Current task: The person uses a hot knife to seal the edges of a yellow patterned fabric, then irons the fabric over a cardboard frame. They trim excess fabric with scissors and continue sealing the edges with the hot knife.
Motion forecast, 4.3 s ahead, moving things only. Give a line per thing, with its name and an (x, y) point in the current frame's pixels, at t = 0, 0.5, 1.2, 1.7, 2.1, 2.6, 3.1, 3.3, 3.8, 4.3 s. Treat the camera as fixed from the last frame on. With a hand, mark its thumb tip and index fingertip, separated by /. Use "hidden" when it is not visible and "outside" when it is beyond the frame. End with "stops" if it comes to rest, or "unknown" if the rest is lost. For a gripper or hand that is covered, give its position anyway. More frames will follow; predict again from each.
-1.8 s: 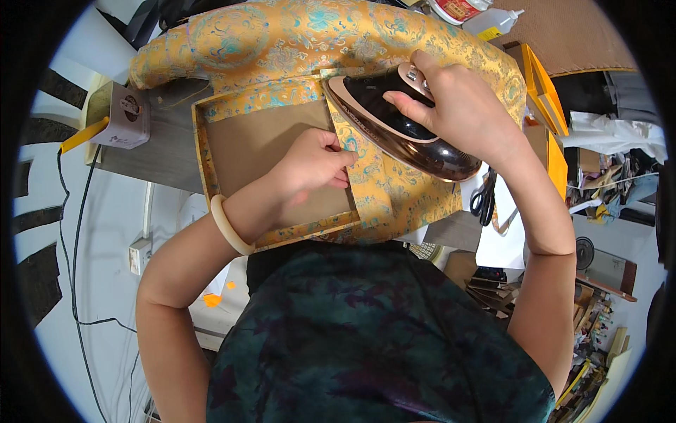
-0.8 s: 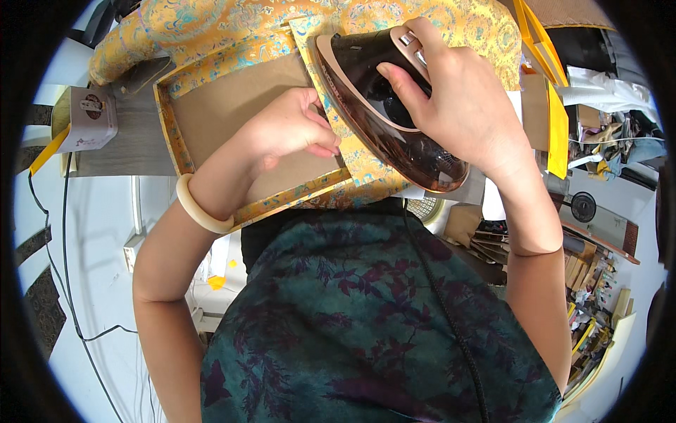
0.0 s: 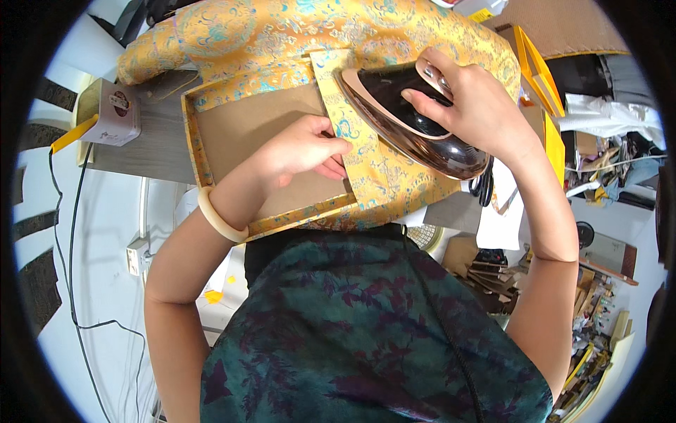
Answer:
black and copper iron: (412, 119) (411, 97) (413, 108) (410, 158) (410, 162) (408, 105) (422, 126) (414, 124) (404, 123) (414, 103)
left hand: (351, 146)/(352, 146) (352, 142)/(350, 145) (333, 114)/(336, 132) (335, 100)/(329, 126) (336, 100)/(326, 127) (337, 99)/(328, 127) (317, 128)/(311, 93) (316, 140)/(307, 92) stops
right hand: (410, 95)/(425, 65) (404, 78)/(412, 46) (404, 100)/(406, 64) (418, 160)/(425, 129) (418, 176)/(427, 144) (400, 93)/(406, 61) (452, 78)/(437, 96) (435, 78)/(420, 95) (426, 65)/(428, 78) (408, 77)/(409, 46)

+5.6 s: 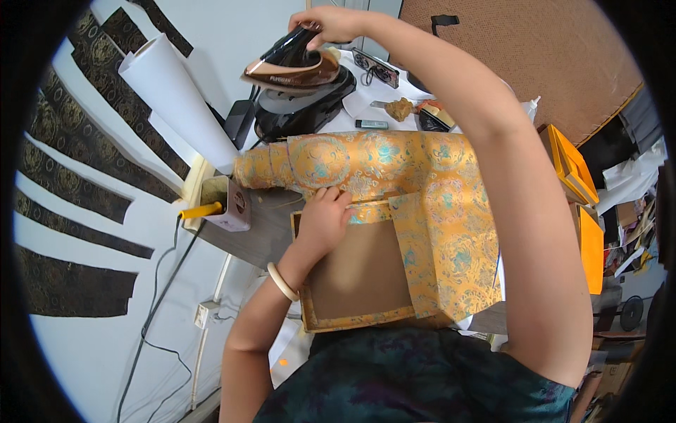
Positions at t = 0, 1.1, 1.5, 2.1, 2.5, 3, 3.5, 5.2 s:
black and copper iron: (293, 63) (310, 82) stops
cardboard box frame covered in yellow fabric: (357, 264) (386, 284) (399, 291) (395, 289) (393, 287) (395, 282) stops
large black scissors: hidden (525, 265) (528, 258) (464, 291) (459, 284) (456, 278) (456, 274) (455, 273)
left hand: (351, 213)/(346, 206) (330, 288)/(319, 276) (413, 267)/(415, 249) (422, 261)/(425, 229) (421, 262)/(426, 230) stops
right hand: (305, 51)/(291, 37) (521, 291)/(529, 288) (523, 285)/(529, 284) (477, 320)/(466, 320) (466, 304)/(460, 317) (462, 298)/(448, 304) (462, 293)/(452, 306) (461, 292)/(444, 299)

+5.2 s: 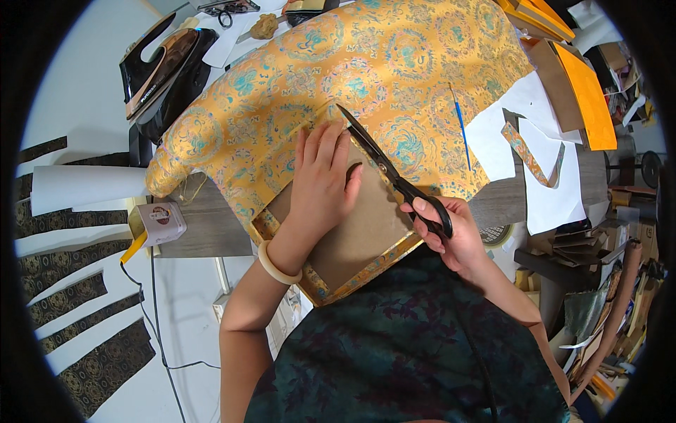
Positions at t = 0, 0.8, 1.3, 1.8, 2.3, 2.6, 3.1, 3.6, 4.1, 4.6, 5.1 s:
large black scissors: (394, 176) (394, 175) (394, 179) (394, 180) (393, 179) (391, 178) (391, 175) (392, 175) (393, 175) (422, 154) (407, 115)
right hand: (416, 197)/(404, 209) (417, 199)/(406, 212) (414, 201)/(403, 213) (413, 204)/(401, 213) (410, 205)/(412, 224) (410, 207)/(411, 225) (411, 199)/(399, 212) (410, 199)/(401, 210) (411, 199)/(413, 217) (427, 197)/(432, 200) (425, 170)/(433, 156)

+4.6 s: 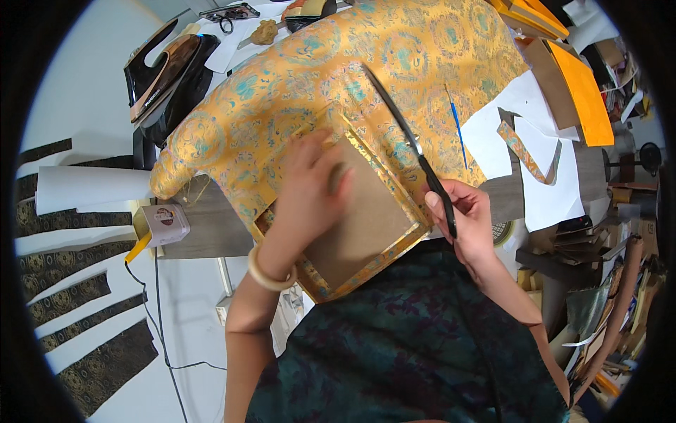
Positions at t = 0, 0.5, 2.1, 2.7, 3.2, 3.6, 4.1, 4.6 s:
cardboard box frame covered in yellow fabric: (343, 206) (336, 205) (331, 212) stops
large black scissors: (418, 153) (403, 116) (340, 253) (341, 254) (339, 255) (336, 256) (337, 257) (332, 255)
left hand: (340, 176)/(332, 147) (281, 231)/(253, 231) (271, 219)/(282, 227) stops
right hand: (423, 194)/(429, 198) (422, 169)/(429, 155) (364, 287)/(361, 276) (364, 288)/(361, 277) (362, 291)/(358, 276) (359, 292)/(356, 278) (358, 292)/(356, 280) (354, 288)/(352, 278)

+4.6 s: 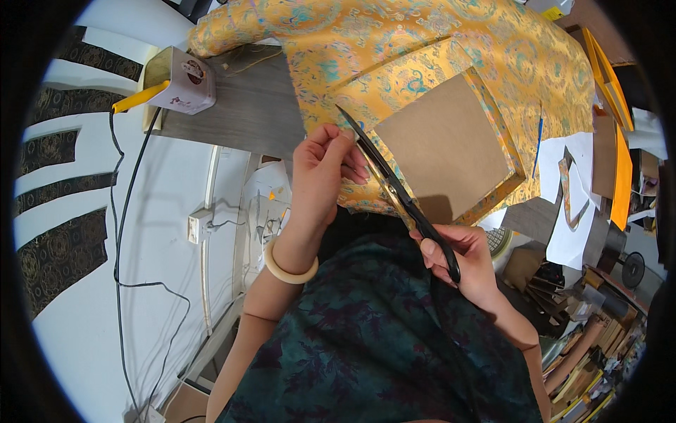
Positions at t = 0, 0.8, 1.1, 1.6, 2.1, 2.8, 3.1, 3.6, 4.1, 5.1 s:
large black scissors: (405, 198) (407, 190) (406, 185) (406, 186) (404, 186) (447, 167) (449, 174) (451, 186) (425, 193) (406, 186)
left hand: (348, 131)/(350, 143) (345, 127)/(347, 135) (345, 128)/(347, 135) (347, 129)/(349, 137) (347, 131)/(348, 139) (334, 108)/(334, 117) (328, 83)/(325, 90) (314, 104)/(316, 99) (320, 108)/(312, 95) (320, 112)/(314, 104)
right hand: (423, 245)/(413, 233) (435, 233)/(422, 234) (438, 227)/(425, 237) (444, 224)/(424, 236) (444, 223)/(423, 238) (465, 227)/(459, 209) (464, 236)/(465, 207) (480, 231)/(464, 227) (458, 236)/(443, 231) (430, 235)/(419, 224)

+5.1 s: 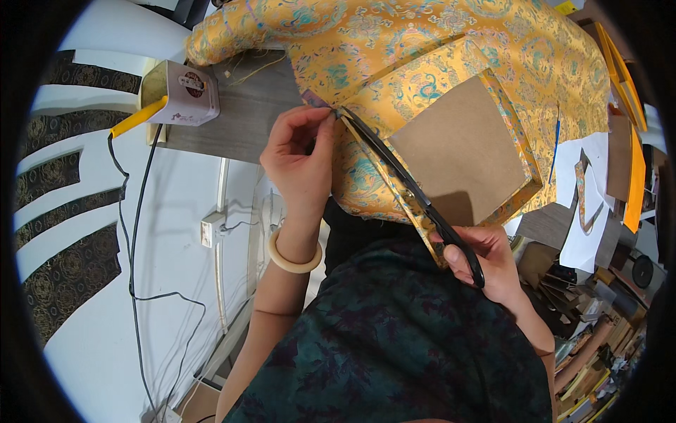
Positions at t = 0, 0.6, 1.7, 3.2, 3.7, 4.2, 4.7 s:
large black scissors: (420, 198) (421, 198) (416, 198) (415, 198) (419, 197) (457, 171) (443, 156)
left hand: (329, 120)/(323, 113) (330, 119)/(325, 113) (330, 120)/(325, 114) (335, 115)/(324, 107) (333, 116)/(323, 109) (326, 112)/(329, 105) (332, 94)/(344, 92)
right hand: (444, 250)/(433, 237) (445, 250)/(432, 237) (429, 259)/(426, 234) (419, 259)/(422, 232) (424, 261)/(429, 233) (481, 236)/(495, 198) (479, 220)/(484, 174)

